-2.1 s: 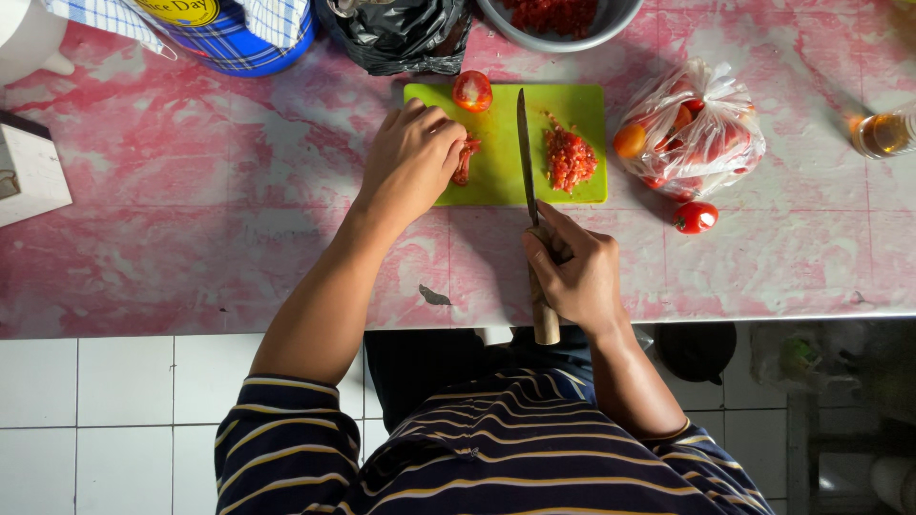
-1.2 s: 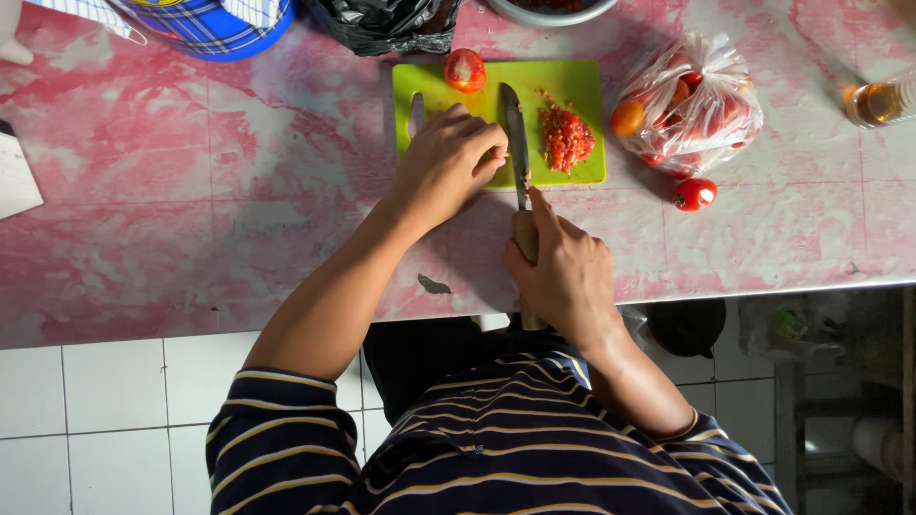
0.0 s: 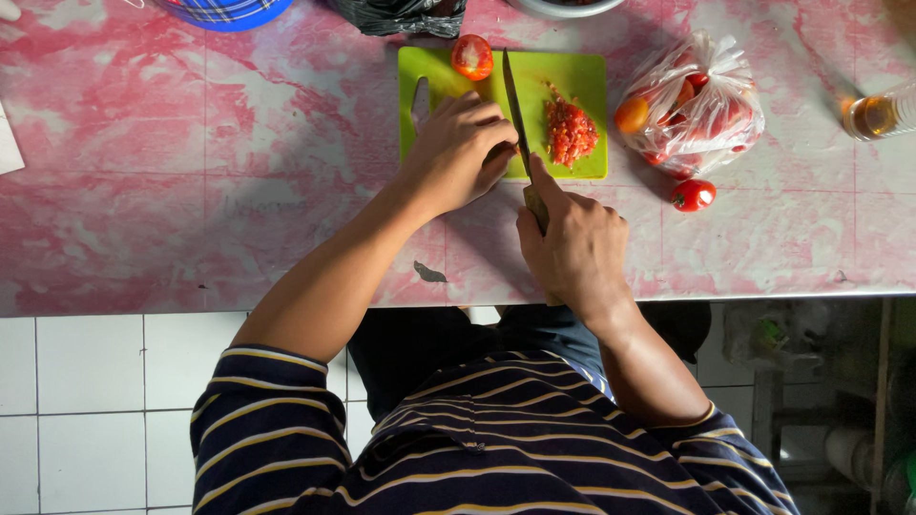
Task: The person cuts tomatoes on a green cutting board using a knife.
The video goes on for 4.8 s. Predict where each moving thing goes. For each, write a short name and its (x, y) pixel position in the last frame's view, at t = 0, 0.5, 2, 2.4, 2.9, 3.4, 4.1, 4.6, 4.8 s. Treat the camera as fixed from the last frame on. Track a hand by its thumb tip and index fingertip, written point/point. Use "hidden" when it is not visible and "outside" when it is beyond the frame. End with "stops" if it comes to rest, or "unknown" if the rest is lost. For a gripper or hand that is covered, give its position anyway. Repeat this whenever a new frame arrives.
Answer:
knife with wooden handle: (530, 177) (520, 173) (605, 158) (603, 163) (605, 166) (597, 170) (599, 178) (588, 214) (568, 206)
left hand: (510, 155)/(508, 148) (506, 156)/(509, 149) (551, 209)/(605, 151) (559, 183)/(596, 121) (560, 205)/(611, 148) (556, 185)/(568, 96) (558, 193)/(570, 108) (483, 77)/(547, 102) (470, 63)/(560, 109)
right hand: (523, 211)/(534, 154) (515, 208)/(526, 150) (636, 167)/(598, 135) (626, 168)/(596, 161) (627, 173)/(599, 154) (621, 173)/(593, 160) (627, 191)/(597, 168) (577, 269)/(603, 200) (550, 251)/(578, 189)

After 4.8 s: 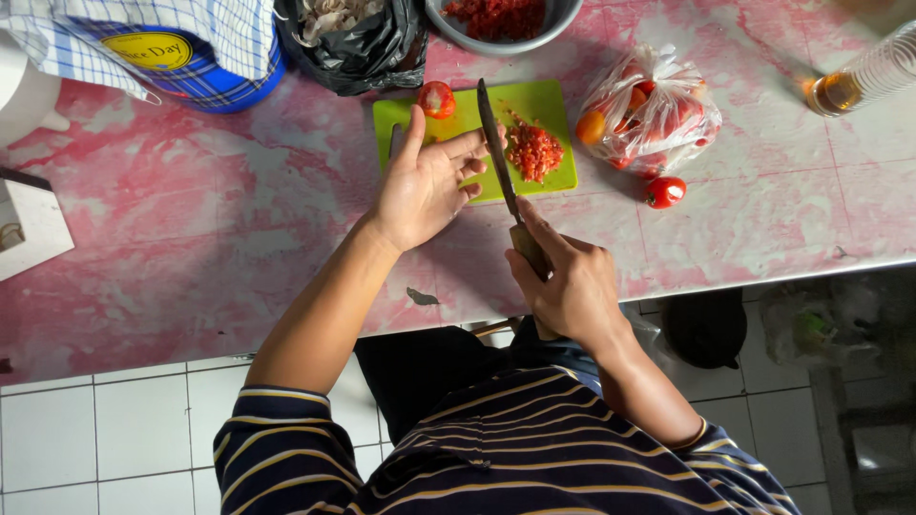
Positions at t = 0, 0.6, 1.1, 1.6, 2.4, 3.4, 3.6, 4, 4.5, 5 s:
knife with wooden handle: (515, 212) (522, 222) (538, 197) (540, 195) (533, 208) (504, 210) (508, 218) (502, 211) (516, 207) (502, 195)
bunch of tomato slices: (415, 155) (415, 155) (434, 159) (428, 162) hidden hidden hidden hidden (462, 174) (461, 168)
left hand: (412, 106)/(501, 133) (437, 127)/(438, 114) (431, 156)/(429, 142) (419, 137)/(422, 121) (471, 178)/(478, 164) (476, 188)/(478, 182) (475, 191)/(477, 185) (475, 190)/(475, 182) (474, 186)/(472, 178) (474, 179)/(474, 170)
right hand: (509, 255)/(520, 195) (518, 254)/(522, 202) (538, 231)/(542, 177) (543, 235)/(548, 181) (548, 243)/(534, 189) (503, 246)/(499, 188) (511, 248)/(503, 197) (501, 251)/(499, 189) (517, 239)/(507, 181) (503, 233)/(496, 175)

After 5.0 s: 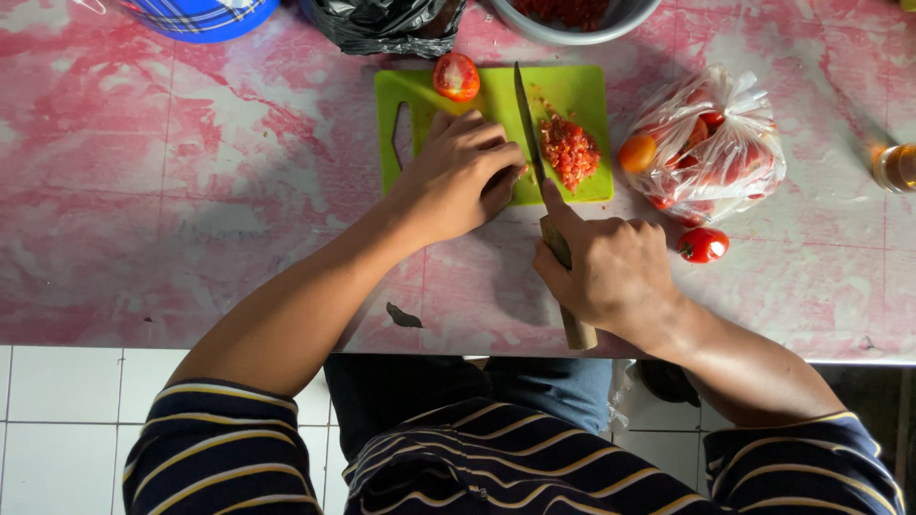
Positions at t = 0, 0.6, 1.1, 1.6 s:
knife with wooden handle: (547, 205) (538, 211) (534, 217) (532, 215)
right hand: (539, 248)/(546, 180) (536, 256)/(538, 188) (531, 263)/(533, 195) (530, 264)/(535, 192)

